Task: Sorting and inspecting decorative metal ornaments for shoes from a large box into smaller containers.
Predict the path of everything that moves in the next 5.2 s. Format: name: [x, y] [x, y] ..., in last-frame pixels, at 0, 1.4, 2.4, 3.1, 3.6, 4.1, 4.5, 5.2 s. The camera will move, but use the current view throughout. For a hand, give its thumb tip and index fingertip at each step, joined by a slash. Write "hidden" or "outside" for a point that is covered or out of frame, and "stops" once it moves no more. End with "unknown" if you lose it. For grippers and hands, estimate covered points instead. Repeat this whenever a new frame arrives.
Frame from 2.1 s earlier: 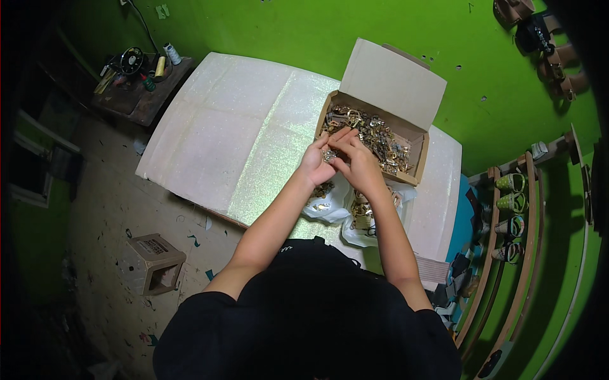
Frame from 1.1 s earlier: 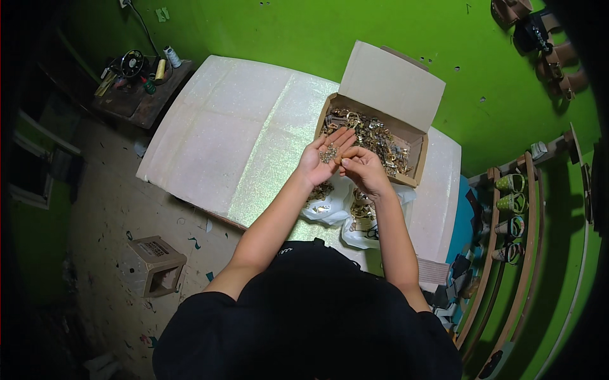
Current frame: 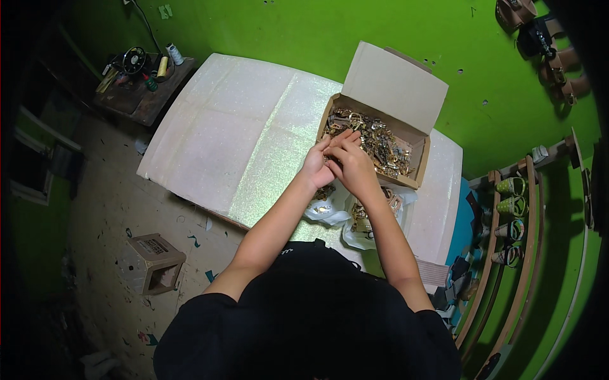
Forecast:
small gold ornament: hidden hidden hidden hidden [344, 152] [347, 166] hidden hidden
right hand: [331, 163]/[332, 153] [349, 158]/[343, 153] [340, 169]/[340, 165] [334, 164]/[337, 157] [345, 148]/[338, 150] [353, 162]/[341, 157] [346, 174]/[336, 165] [341, 163]/[339, 150]

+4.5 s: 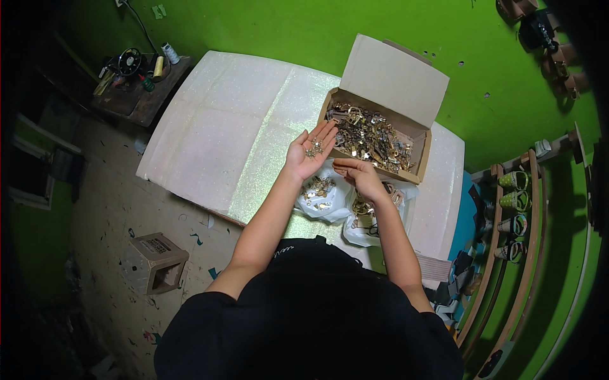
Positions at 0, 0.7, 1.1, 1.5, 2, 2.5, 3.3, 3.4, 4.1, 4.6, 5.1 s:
handful of small metal ornaments: [320, 152] [329, 159] [328, 152] [325, 148] [331, 149] [330, 152] [329, 158] [329, 158] [333, 156] [323, 149] [327, 152]
right hand: [346, 171]/[336, 161] [341, 159]/[339, 147] [343, 154]/[346, 149] [340, 168]/[341, 161] [341, 178]/[343, 175] [334, 160]/[336, 151] [335, 162]/[339, 154] [336, 161]/[341, 154] [346, 154]/[346, 156] [351, 173]/[348, 175] [352, 164]/[351, 158]

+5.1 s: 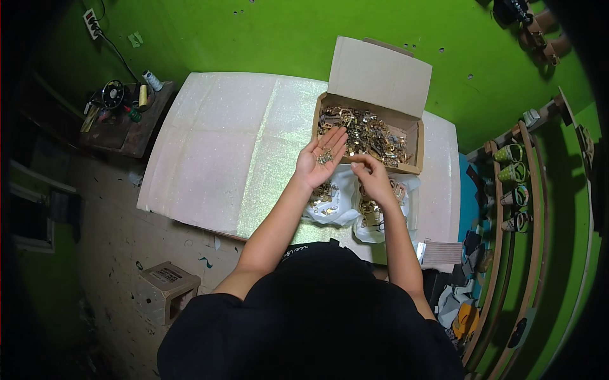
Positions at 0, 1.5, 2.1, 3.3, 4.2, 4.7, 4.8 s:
right hand: [353, 165]/[351, 159] [353, 158]/[354, 162] [351, 171]/[341, 168] [337, 165]/[332, 151] [349, 163]/[350, 159] [344, 160]/[342, 153] [338, 163]/[334, 153]

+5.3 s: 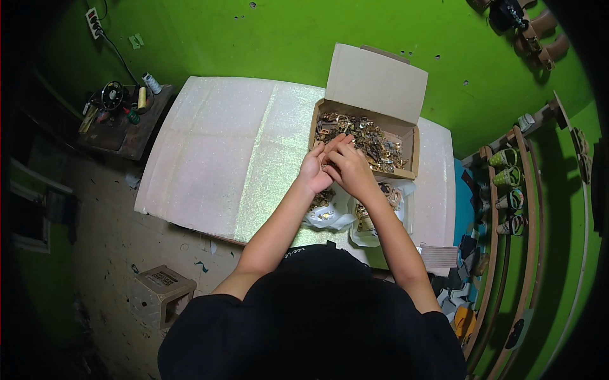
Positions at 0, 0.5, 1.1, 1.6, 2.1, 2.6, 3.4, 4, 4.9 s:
right hand: [328, 170]/[330, 160] [340, 164]/[343, 158] [342, 181]/[346, 177] [339, 171]/[339, 159] [333, 172]/[336, 164] [348, 155]/[346, 155] [354, 178]/[342, 174] [342, 175]/[338, 162] [353, 170]/[347, 167]

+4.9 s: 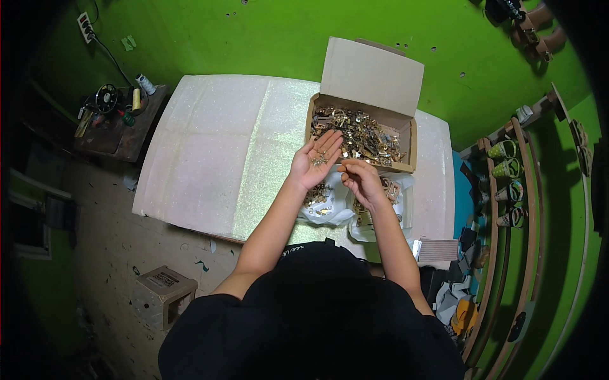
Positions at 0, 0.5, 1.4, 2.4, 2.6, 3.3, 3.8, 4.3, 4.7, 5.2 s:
right hand: [350, 164]/[344, 162] [345, 169]/[335, 168] [333, 159]/[329, 154] [342, 162]/[343, 162] [339, 173]/[338, 170] [338, 159]/[336, 153] [335, 156]/[329, 152] [331, 160]/[328, 158] [326, 163]/[330, 157] [339, 154]/[339, 148]

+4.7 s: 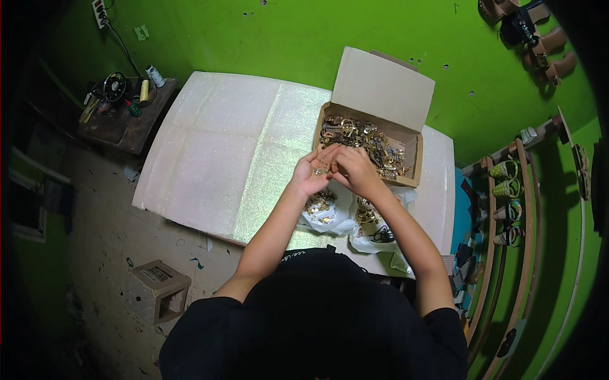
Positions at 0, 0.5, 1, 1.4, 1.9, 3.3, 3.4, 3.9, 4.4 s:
left hand: [318, 149]/[334, 146] [325, 148]/[344, 143] [327, 148]/[348, 142] [327, 147]/[349, 142] [321, 145]/[339, 139] [325, 145]/[345, 140] [325, 145]/[345, 140] [318, 144]/[337, 135] [328, 148]/[348, 142]
right hand: [333, 173]/[338, 167] [347, 165]/[347, 158] [339, 165]/[344, 162] [340, 163]/[346, 157] [342, 173]/[345, 175] [342, 163]/[343, 160] [344, 163]/[344, 163] [345, 189]/[346, 186] [334, 175]/[334, 167]

